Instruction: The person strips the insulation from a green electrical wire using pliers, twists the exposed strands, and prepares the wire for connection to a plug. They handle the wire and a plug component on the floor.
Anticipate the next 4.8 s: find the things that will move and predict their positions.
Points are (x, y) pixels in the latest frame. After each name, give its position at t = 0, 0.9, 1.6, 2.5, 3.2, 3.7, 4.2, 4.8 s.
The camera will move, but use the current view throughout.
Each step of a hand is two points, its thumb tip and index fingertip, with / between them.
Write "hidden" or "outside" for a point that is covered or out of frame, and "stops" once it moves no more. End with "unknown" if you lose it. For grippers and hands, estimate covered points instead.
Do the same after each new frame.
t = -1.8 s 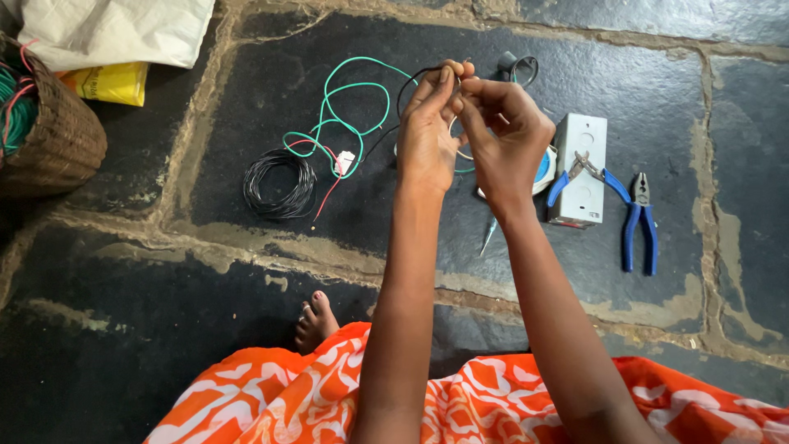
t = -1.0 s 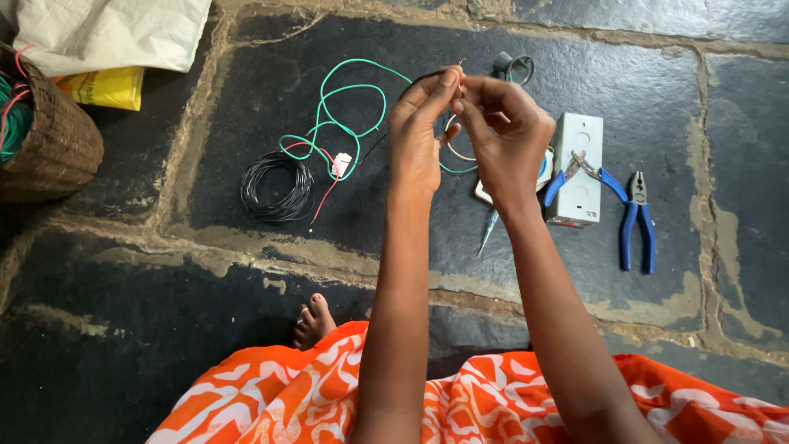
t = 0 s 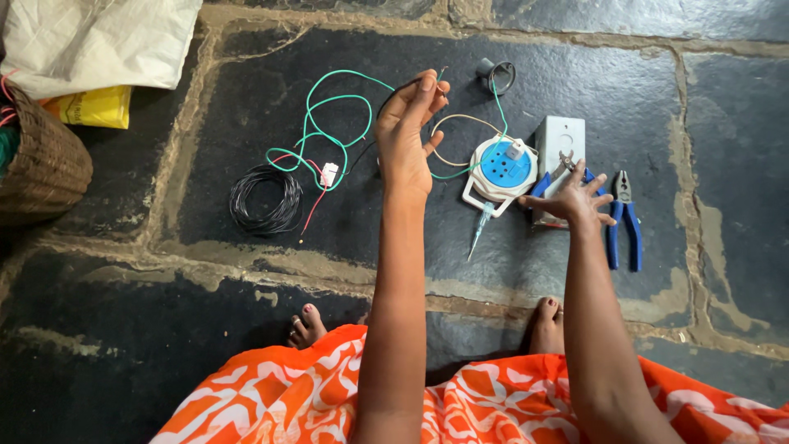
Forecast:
thin black wire: (390, 97) (385, 89) (379, 88) (381, 92) (382, 90) (385, 89) (385, 86) (377, 81)
blue-handled wire stripper: (567, 173) (537, 103) (415, 146) (428, 136) (428, 128) (427, 128) (440, 124) (454, 115)
left hand: (430, 81)/(434, 79) (411, 80)/(414, 78) (399, 80)/(399, 76) (404, 80)/(413, 81) (401, 81)/(412, 87) (404, 79)/(414, 79) (415, 72)/(423, 81) (416, 64)/(418, 74)
right hand: (519, 203)/(585, 159) (514, 135)/(533, 80) (415, 160)/(438, 107) (441, 170)/(438, 100) (443, 163)/(438, 97) (447, 151)/(448, 100) (468, 140)/(458, 102) (494, 82)/(475, 78)

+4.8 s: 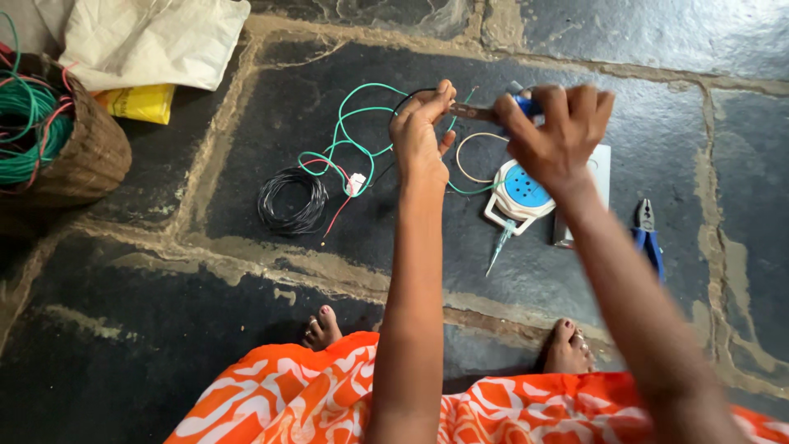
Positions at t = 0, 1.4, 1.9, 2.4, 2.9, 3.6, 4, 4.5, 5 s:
thin black wire: (408, 96) (383, 80) (390, 86) (373, 80) (385, 74) (378, 68) stops
blue-handled wire stripper: (499, 112) (466, 132) (463, 152) (487, 123) (480, 117) (472, 111) stops
left hand: (446, 82)/(446, 92) (423, 68)/(421, 79) (434, 80)/(431, 87) (415, 69)/(416, 78) (426, 67)/(427, 80) (420, 63)/(421, 72) stops
right hand: (518, 102)/(501, 97) (498, 150)/(491, 125) (466, 171)/(450, 152) (486, 157)/(501, 93) (494, 149)/(486, 88) (503, 133)/(479, 86) (495, 120)/(476, 88) (498, 120)/(477, 87) (495, 145)/(474, 101)

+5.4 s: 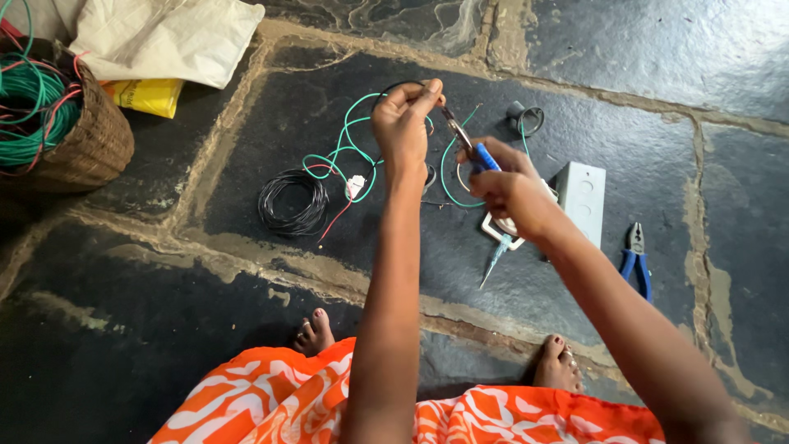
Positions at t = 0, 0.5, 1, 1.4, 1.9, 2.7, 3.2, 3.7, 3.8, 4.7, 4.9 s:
blue-handled wire stripper: (475, 148) (475, 162) (487, 146) (486, 131) (483, 130) (482, 133) (482, 136) (474, 156) (472, 160) (485, 147) (487, 143)
left hand: (435, 83)/(435, 92) (451, 83)/(451, 94) (429, 79)/(429, 90) (437, 75)/(436, 86) (441, 77)/(439, 89) (444, 79)/(442, 92) (443, 78)/(441, 91) (443, 76)/(442, 86) (446, 78)/(444, 90) (429, 67)/(429, 83) (435, 67)/(433, 82)
right hand: (479, 186)/(463, 160) (488, 193)/(463, 166) (479, 184)/(490, 127) (496, 168)/(495, 113) (496, 167)/(495, 111) (496, 167)/(490, 113) (501, 162)/(492, 124) (467, 192)/(464, 160) (472, 196)/(461, 167) (484, 178)/(502, 121) (488, 175)/(501, 117)

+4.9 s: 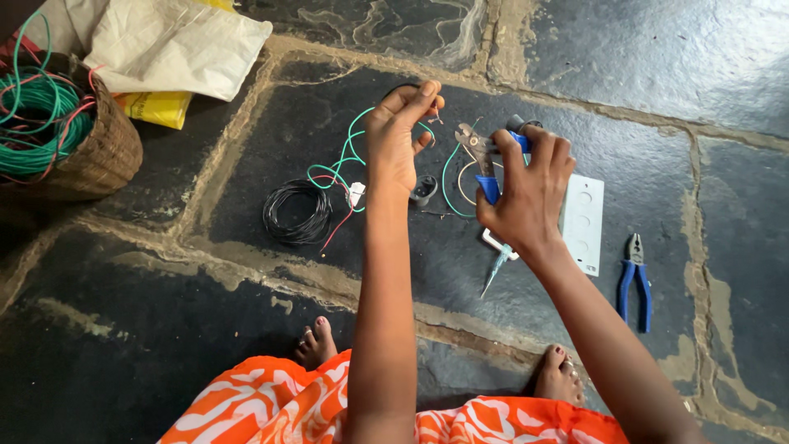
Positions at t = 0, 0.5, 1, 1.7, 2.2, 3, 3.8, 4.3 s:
thin black wire: (393, 88) (386, 86) (387, 84) (396, 87) (405, 94) (378, 94) (400, 96) (401, 97)
blue-handled wire stripper: (485, 157) (481, 148) (485, 152) (486, 151) (487, 159) (495, 149) (492, 142) (491, 142)
left hand: (433, 85)/(431, 98) (438, 88)/(435, 91) (441, 86)/(440, 87) (456, 90)/(455, 95) (450, 88)/(451, 100) (414, 87)/(411, 98) (451, 95)/(449, 107) (450, 95)/(450, 107)
right hand: (485, 188)/(497, 133) (488, 190)/(491, 131) (498, 196)/(492, 134) (501, 193)/(496, 135) (490, 200)/(474, 165) (485, 190)/(498, 122) (498, 157)/(498, 123) (502, 154)/(500, 130)

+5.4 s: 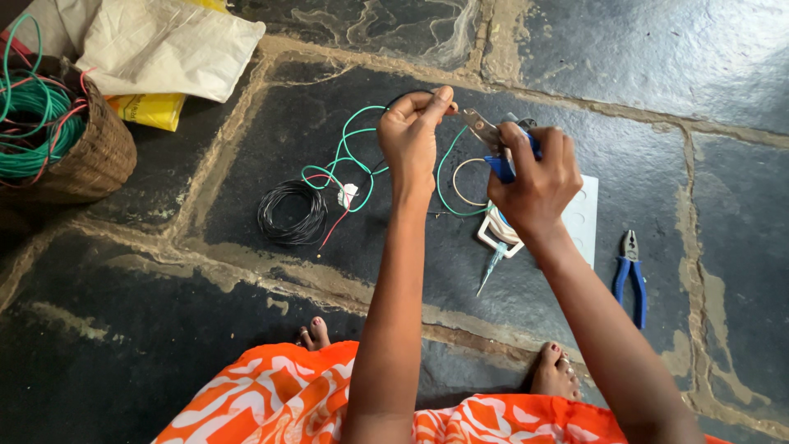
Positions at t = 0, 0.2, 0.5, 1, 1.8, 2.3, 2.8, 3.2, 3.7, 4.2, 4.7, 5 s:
thin black wire: (399, 96) (394, 93) (394, 94) (405, 91) (398, 85) (401, 90) (406, 91) (404, 93) (406, 98) (369, 92) (378, 89) (387, 100)
blue-handled wire stripper: (496, 144) (485, 151) (468, 165) (477, 170) (466, 176) (465, 173) (469, 170) (469, 172) (464, 181) (455, 183) (458, 179) (423, 236)
left hand: (446, 92)/(448, 102) (442, 88)/(442, 96) (436, 88)/(437, 100) (449, 83)/(450, 97) (440, 78)/(442, 90) (446, 84)/(445, 97) (454, 88)/(451, 104) (451, 88)/(448, 102) (452, 93)/(449, 109) (400, 83)/(399, 93) (414, 83)/(417, 94) (422, 93)/(423, 102)
right hand: (504, 155)/(505, 125) (484, 177)/(491, 138) (467, 196)/(451, 172) (492, 182)/(455, 161) (473, 205)/(443, 173) (472, 206)/(446, 170) (471, 201)/(449, 165) (470, 201)/(451, 173) (464, 212)/(451, 182) (454, 226)/(437, 186) (470, 204)/(433, 173) (426, 251)/(431, 213)

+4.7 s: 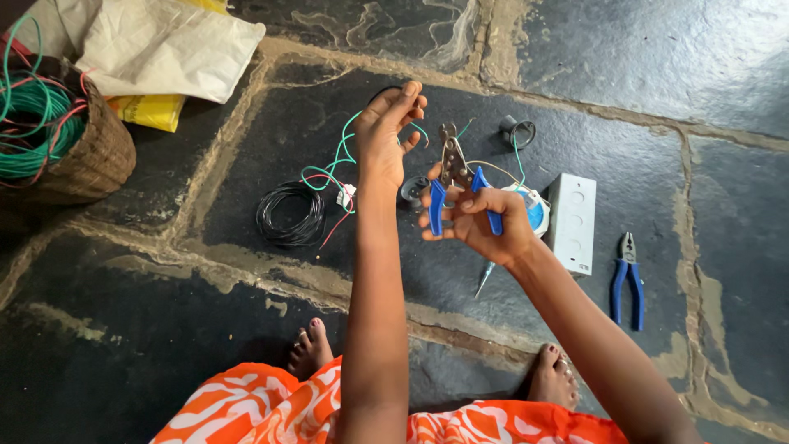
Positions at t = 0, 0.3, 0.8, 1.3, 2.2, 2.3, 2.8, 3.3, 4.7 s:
thin black wire: (378, 92) (388, 103) (400, 110) (386, 122) (379, 146) (388, 151) (399, 160) (420, 169) (426, 195)
blue-handled wire stripper: (457, 181) (423, 238) (458, 251) (448, 251) (436, 266) stops
left hand: (415, 86)/(417, 97) (423, 96)/(423, 105) (437, 115)/(435, 109) (417, 123)/(416, 121) (409, 140)/(412, 144) (420, 142)/(424, 151) (421, 151)/(427, 156) (434, 165)/(450, 168) (449, 156)/(452, 154)
right hand: (469, 206)/(433, 176) (426, 253)/(431, 215) (425, 277)/(436, 244) (416, 276)/(419, 253) (415, 422)/(419, 412) (425, 402)/(429, 395) (423, 173)/(436, 169) (453, 146)/(453, 149) (453, 172)/(446, 173)

